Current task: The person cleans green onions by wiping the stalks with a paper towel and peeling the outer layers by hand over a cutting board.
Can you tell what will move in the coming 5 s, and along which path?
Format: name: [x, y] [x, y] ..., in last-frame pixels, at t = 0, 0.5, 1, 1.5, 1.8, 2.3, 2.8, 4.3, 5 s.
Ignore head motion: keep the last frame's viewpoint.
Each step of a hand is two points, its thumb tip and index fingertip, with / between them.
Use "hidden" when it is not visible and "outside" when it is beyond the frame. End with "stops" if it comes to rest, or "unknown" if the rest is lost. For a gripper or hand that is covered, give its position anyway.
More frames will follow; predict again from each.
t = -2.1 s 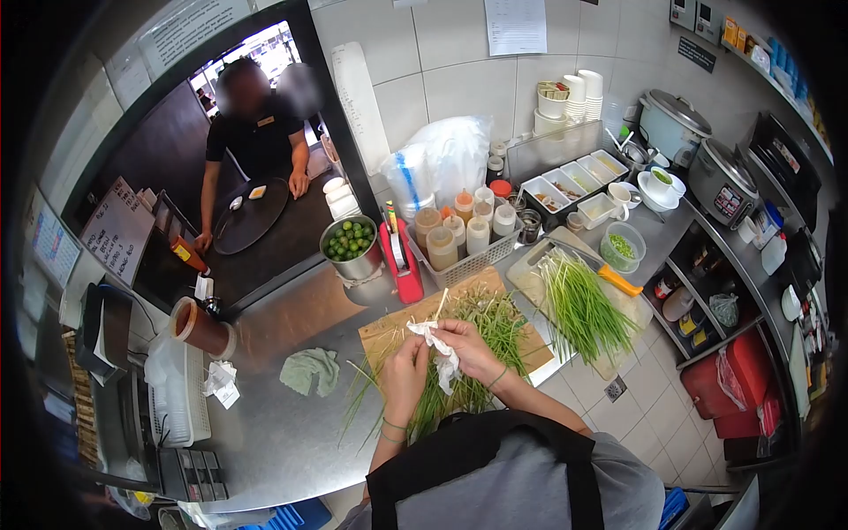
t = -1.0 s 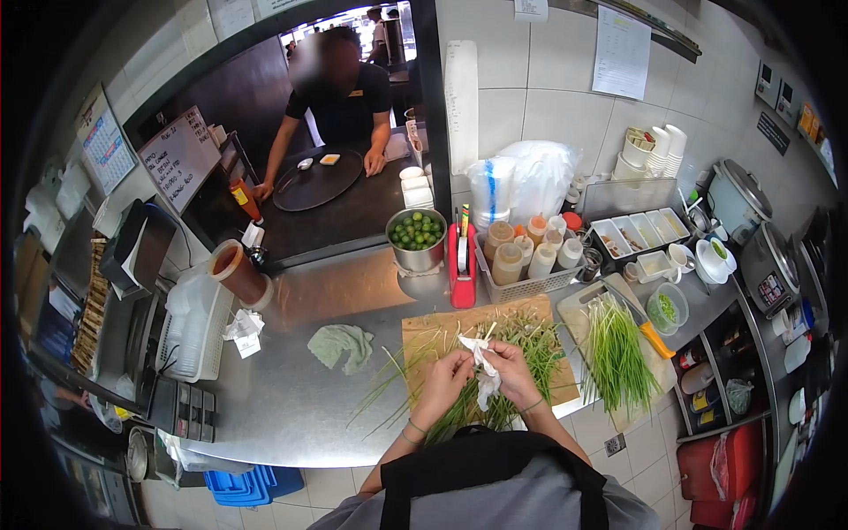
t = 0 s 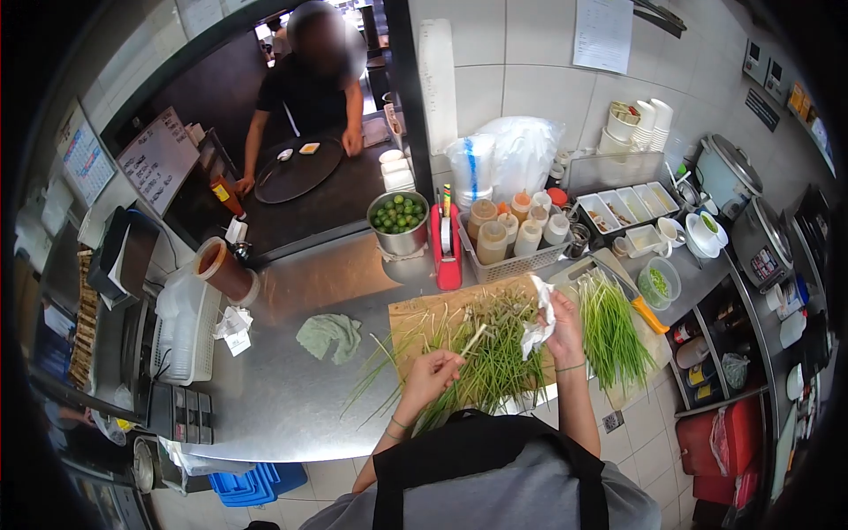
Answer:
white paper towel: [541, 318] [491, 343] [487, 338] [480, 354] [498, 359] [505, 348] [468, 330] [488, 333] [517, 340]
small bunch of green onion stalks: [461, 355] [467, 349] [444, 318] [415, 299] [407, 300] [383, 297] [449, 293] [375, 336] [397, 356]
left hand: [457, 361]/[462, 364] [469, 349]/[473, 352] [444, 315]/[450, 313] [395, 286]/[401, 282] [375, 283]/[381, 278] [366, 286]/[372, 283] [447, 294]/[452, 292] [380, 337]/[382, 321] [422, 343]/[419, 343]
right hand: [545, 294]/[539, 291] [488, 320]/[480, 321] [476, 322]/[469, 319] [465, 345]/[457, 350] [487, 355]/[480, 359] [498, 348]/[494, 351] [456, 318]/[450, 312] [491, 338]/[494, 332] [514, 339]/[523, 328]

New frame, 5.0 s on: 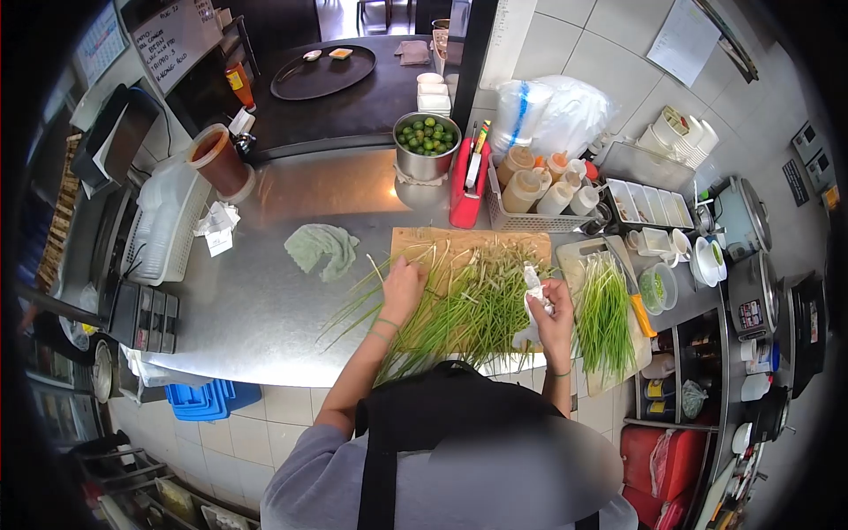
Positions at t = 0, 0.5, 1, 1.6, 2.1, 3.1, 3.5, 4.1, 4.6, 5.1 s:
white paper towel: [533, 299] [532, 302] [486, 292] [488, 308] [488, 305] [521, 284] [537, 279] [500, 310] [505, 301] [493, 294]
small bunch of green onion stalks: [394, 285] [383, 277] [434, 264] [441, 269] [445, 268] [428, 291] [412, 294] [446, 284] [438, 287] [446, 254]
left hand: [424, 278]/[420, 277] [410, 275]/[408, 271] [457, 269]/[456, 269] [473, 280]/[468, 276] [473, 286]/[468, 279] [457, 299]/[454, 297] [441, 301]/[437, 298] [475, 294]/[471, 291] [467, 296]/[463, 292] [476, 259]/[478, 255]
right hand: [530, 298]/[541, 288] [529, 296]/[530, 287] [488, 268]/[490, 254] [484, 274]/[479, 274] [488, 272]/[484, 276] [519, 257]/[518, 263] [529, 264]/[531, 261] [501, 276]/[492, 280] [513, 268]/[505, 270] [486, 270]/[481, 271]

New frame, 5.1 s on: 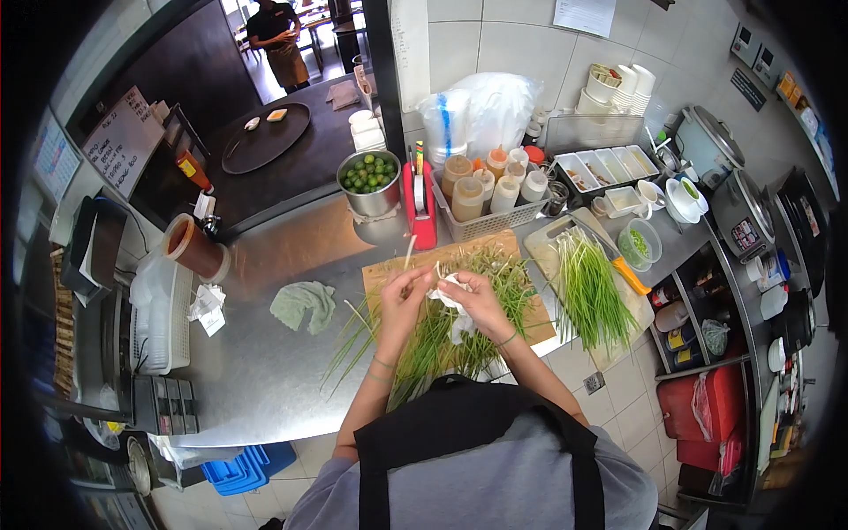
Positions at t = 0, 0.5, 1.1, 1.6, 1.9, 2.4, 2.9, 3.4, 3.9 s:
white paper towel: [456, 305] [457, 323] [470, 321] [487, 294] [484, 300] [448, 300] [471, 291] [496, 271] [457, 310]
small bunch of green onion stalks: [401, 281] [357, 267] [327, 288] [375, 304] [380, 303] [396, 285] [401, 307] [388, 318] [407, 290]
left hand: [429, 277]/[431, 273] [359, 245]/[371, 241] [302, 275]/[315, 268] [393, 297]/[390, 295] [400, 300]/[394, 296] [423, 287]/[421, 287] [430, 312]/[427, 313] [411, 324]/[409, 325] [434, 293]/[432, 293]
right hand: [442, 285]/[439, 287] [442, 315]/[443, 317] [471, 295]/[467, 296] [486, 294]/[484, 282] [482, 294]/[484, 283] [436, 287]/[437, 287] [464, 263]/[462, 264] [492, 244]/[489, 247] [458, 281]/[448, 276]

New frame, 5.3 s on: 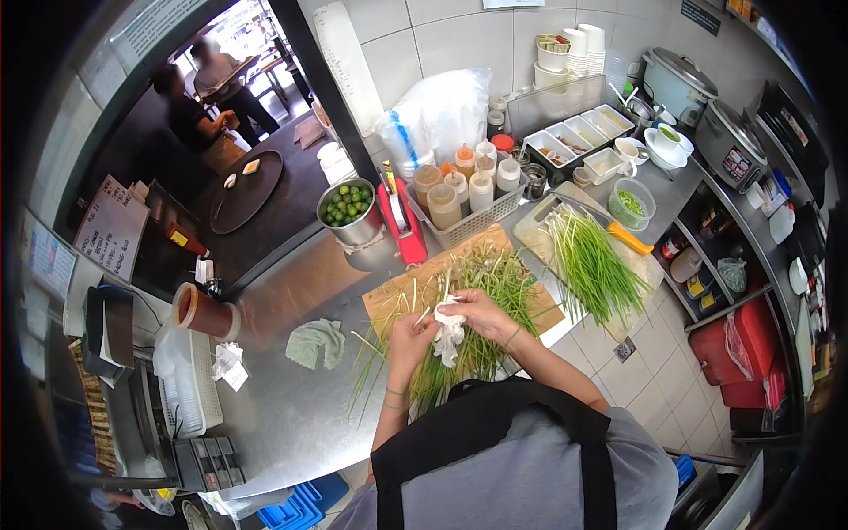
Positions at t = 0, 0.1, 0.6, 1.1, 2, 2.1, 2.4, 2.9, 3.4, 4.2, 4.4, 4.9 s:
white paper towel: [449, 331] [455, 321] [463, 300] [441, 332] [466, 325] [480, 315] [476, 308] [482, 299] [471, 310] [457, 307] [486, 314] [458, 313]
small bunch of green onion stalks: [412, 323] [411, 325] [413, 324] [397, 303] [327, 318] [318, 334] [349, 347] [395, 336] [392, 330] [412, 322] [394, 313] [417, 291]
left hand: [436, 323]/[435, 323] [436, 326]/[434, 326] [437, 321]/[435, 321] [420, 295]/[421, 294] [310, 312]/[316, 313] [293, 324]/[300, 324] [339, 336]/[339, 327] [410, 336]/[404, 336] [405, 332]/[400, 332] [432, 323]/[427, 323] [421, 310]/[418, 312] [444, 278]/[443, 280]
right hand: [445, 307]/[441, 304] [450, 297]/[446, 293] [461, 276]/[458, 273] [426, 314]/[425, 310] [455, 306]/[455, 304] [469, 303]/[465, 293] [473, 300]/[459, 272] [480, 283]/[477, 275] [462, 296]/[459, 287] [451, 303]/[453, 294] [478, 282]/[477, 275] [449, 293]/[455, 285]

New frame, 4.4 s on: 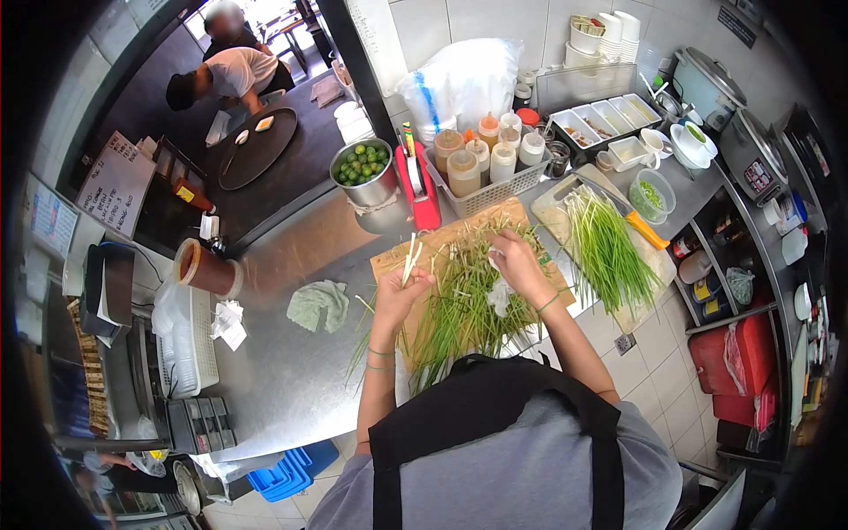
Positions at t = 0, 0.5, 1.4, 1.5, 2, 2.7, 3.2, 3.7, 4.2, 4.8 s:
white paper towel: [500, 289] [472, 284] [483, 293] [486, 289] [493, 286] [518, 270] [467, 296] [471, 300] [462, 300] [478, 287]
small bunch of green onion stalks: [404, 278] [431, 257] [374, 257] [355, 266] [350, 307] [392, 294] [394, 289] [415, 287] [412, 286] [423, 298]
left hand: [433, 278]/[429, 279] [461, 246]/[459, 248] [381, 237]/[382, 239] [353, 245]/[354, 248] [356, 288]/[356, 285] [411, 290]/[404, 291] [421, 281]/[418, 280] [441, 285]/[442, 284] [439, 281]/[438, 279] [444, 294]/[443, 293]
right hand: [494, 254]/[494, 247] [464, 263]/[471, 255] [477, 290]/[480, 278] [484, 277]/[485, 264] [502, 270]/[496, 257] [519, 256]/[524, 253] [465, 270]/[456, 272] [452, 274]/[452, 274] [454, 276]/[449, 276] [467, 260]/[470, 262]

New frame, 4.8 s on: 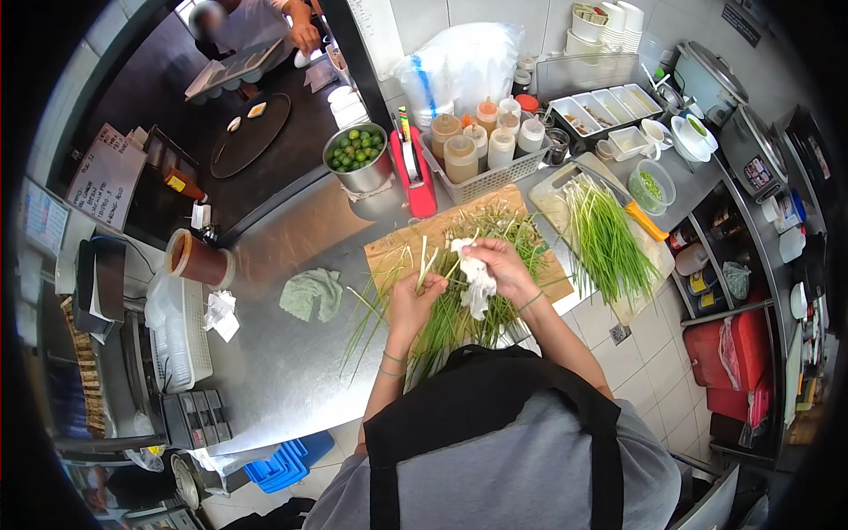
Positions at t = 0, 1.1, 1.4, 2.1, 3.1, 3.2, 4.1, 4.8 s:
white paper towel: [476, 277] [493, 250] [484, 268] [466, 279] [474, 277] [476, 275] [481, 253] [443, 278]
small bunch of green onion stalks: [419, 288] [418, 291] [410, 284] [415, 268] [381, 252] [380, 253] [418, 267] [398, 278]
left hand: [441, 283]/[439, 282] [444, 292]/[446, 292] [439, 279]/[441, 281] [441, 256]/[441, 257] [357, 233]/[364, 218] [347, 236]/[357, 220] [430, 266]/[428, 264] [418, 278]/[415, 274]
right hand: [465, 248]/[467, 251] [488, 228]/[487, 223] [476, 252]/[473, 248] [453, 260]/[447, 255] [461, 272]/[460, 272] [465, 272]/[464, 273] [480, 254]/[488, 250] [441, 284]/[440, 277]

